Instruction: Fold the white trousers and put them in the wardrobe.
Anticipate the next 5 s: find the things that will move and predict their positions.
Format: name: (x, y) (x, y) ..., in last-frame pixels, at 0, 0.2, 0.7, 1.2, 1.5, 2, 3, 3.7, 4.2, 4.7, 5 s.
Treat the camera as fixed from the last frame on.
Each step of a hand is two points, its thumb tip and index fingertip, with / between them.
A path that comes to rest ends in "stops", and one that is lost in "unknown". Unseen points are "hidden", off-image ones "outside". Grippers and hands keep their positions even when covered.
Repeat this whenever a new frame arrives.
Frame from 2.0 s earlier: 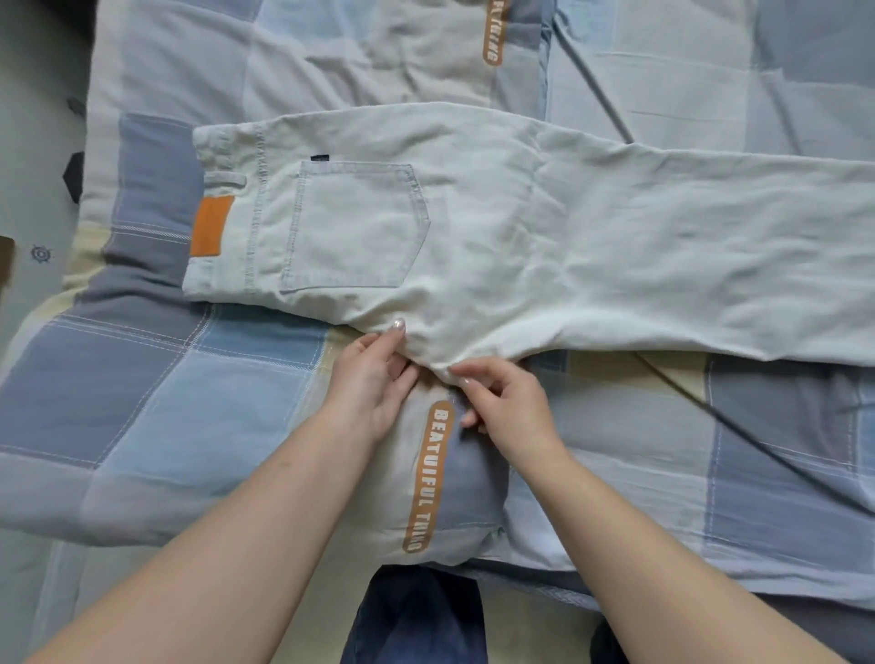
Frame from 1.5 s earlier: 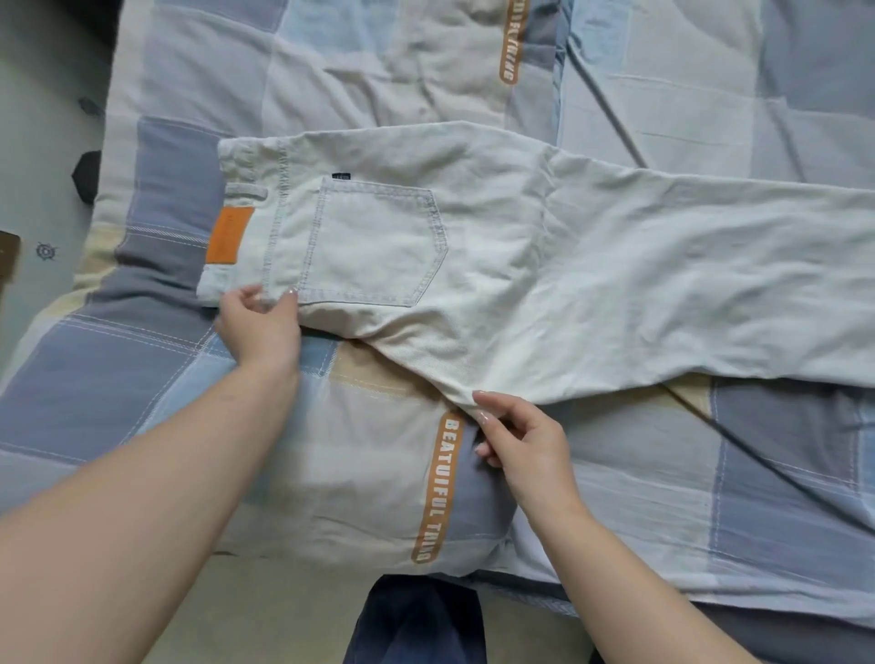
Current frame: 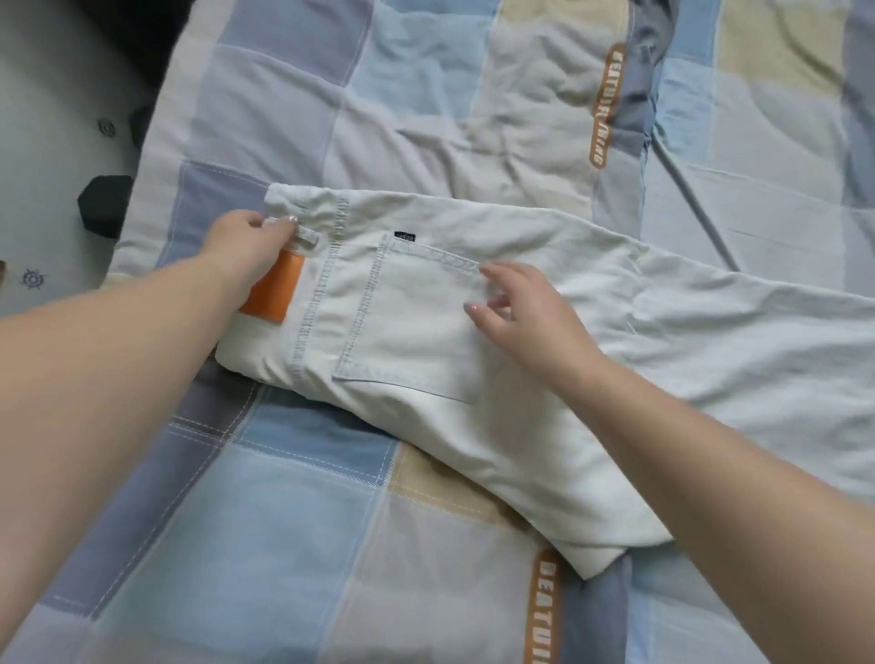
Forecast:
white trousers: (602, 329) (588, 317) (584, 353) outside outside outside outside outside outside outside outside
left hand: (291, 216)/(287, 225) (286, 200)/(286, 196) (286, 296)/(306, 300) (817, 318)/(811, 268) outside outside outside (863, 535)/outside (755, 509)/(775, 512) (779, 471)/(804, 475) (785, 484)/(751, 450)
right hand: (465, 303)/(474, 265) (424, 255)/(440, 207) (431, 326)/(470, 276) (789, 239)/(689, 243) outside outside outside outside outside outside outside

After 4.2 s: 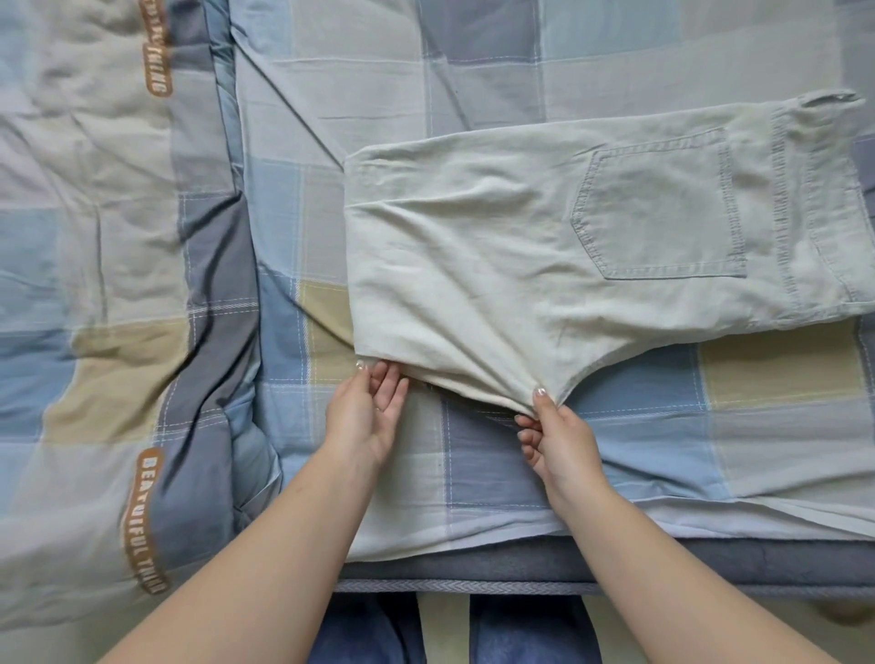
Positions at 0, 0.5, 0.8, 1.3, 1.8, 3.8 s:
white trousers: (574, 240) (565, 250) (565, 250) (565, 261) (562, 273) (754, 279)
left hand: (370, 365)/(380, 362) (361, 329)/(366, 328) (365, 339)/(347, 319) (351, 343)/(335, 343) (376, 286)/(378, 280) (868, 218)/(815, 155)
right hand: (533, 386)/(526, 406) (533, 387)/(527, 405) (535, 391)/(533, 407) (530, 384)/(534, 436) (557, 216)/(582, 176) (833, 300)/(797, 272)

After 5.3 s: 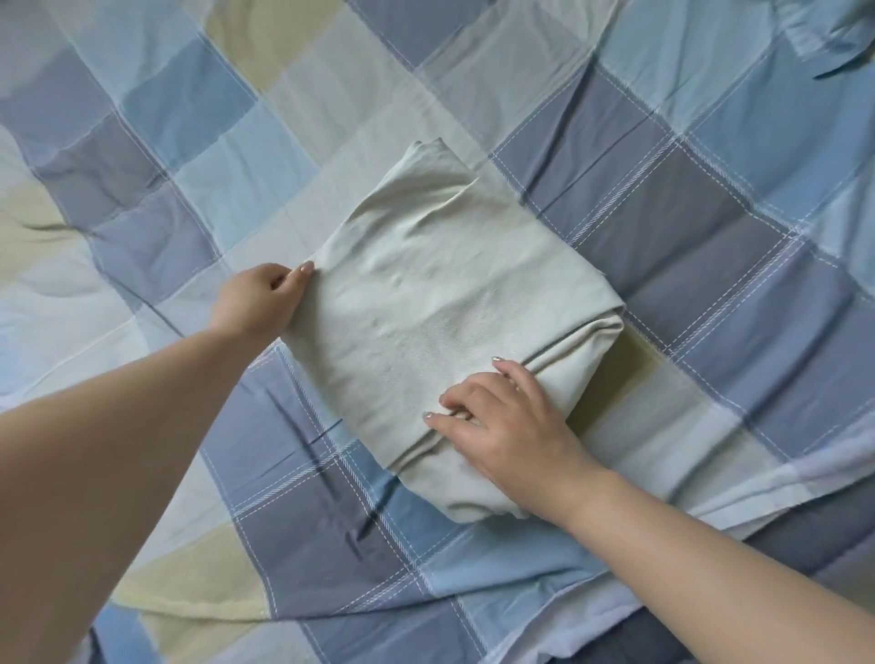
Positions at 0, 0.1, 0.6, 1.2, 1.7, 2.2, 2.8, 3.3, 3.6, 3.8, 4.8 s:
white trousers: (451, 322) (450, 320) (438, 401) (433, 479) (428, 470) (433, 468) (430, 490) (440, 465) (432, 468) (432, 515) hidden
left hand: (304, 261)/(294, 295) (304, 277)/(285, 318) (333, 484)/(323, 509) (279, 393)/(274, 415) (245, 374)/(240, 410) (334, 534)/(333, 549) (420, 474)/(386, 393) (344, 455)/(304, 429) (342, 499)/(351, 484) (346, 523)/(348, 495) unknown
right hand: (462, 428)/(436, 416) (436, 448)/(412, 436) (537, 517)/(516, 515) (470, 339)/(484, 319) (499, 307)/(505, 308) (531, 507)/(556, 518) (431, 462)/(415, 397) (505, 409)/(545, 353) (489, 443)/(509, 404) (500, 503)/(514, 465) unknown

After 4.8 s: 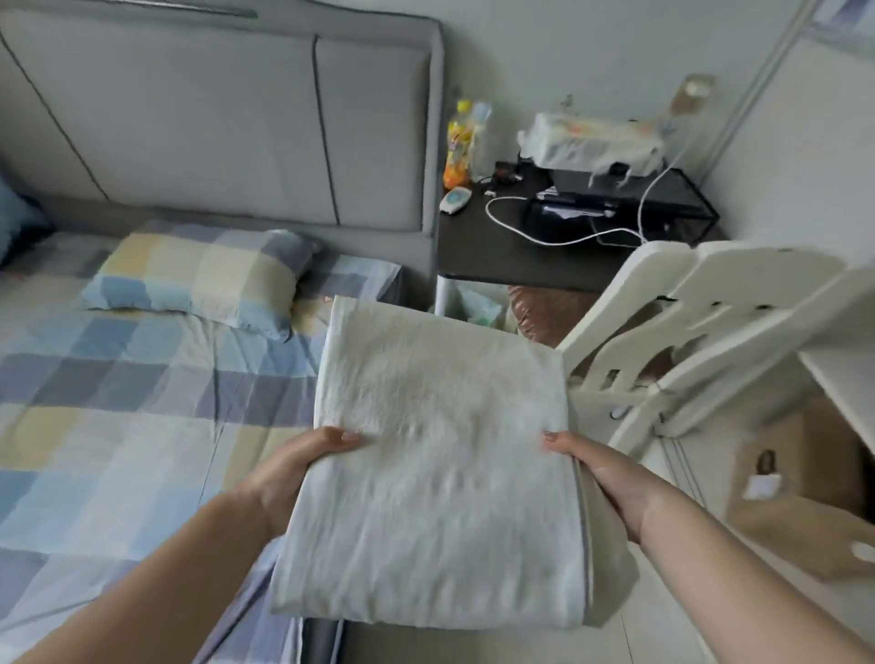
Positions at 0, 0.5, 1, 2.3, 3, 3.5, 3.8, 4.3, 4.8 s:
white trousers: (444, 472) outside outside outside outside outside outside outside outside
left hand: (370, 457)/(375, 448) (822, 391)/(841, 387) outside outside outside outside outside outside outside
right hand: (540, 455)/(514, 463) outside outside outside outside outside outside outside outside

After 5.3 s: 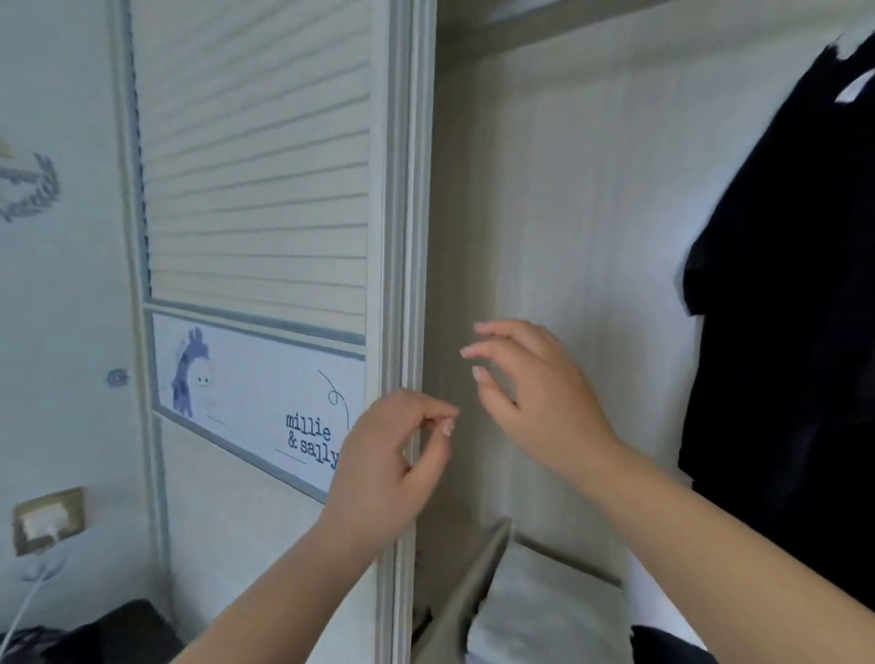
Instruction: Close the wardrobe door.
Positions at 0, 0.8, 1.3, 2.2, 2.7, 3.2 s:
sliding wardrobe door with giraffe panel: (260, 281) (241, 218) (241, 223) (483, 224) (868, 224) outside
left hand: (443, 422)/(458, 417) (385, 329)/(344, 265) (425, 345)/(392, 285) (760, 408)/(689, 325) outside outside
right hand: (478, 371)/(464, 356) (407, 276)/(359, 232) (469, 276)/(410, 231) (843, 298)/(749, 218) outside outside

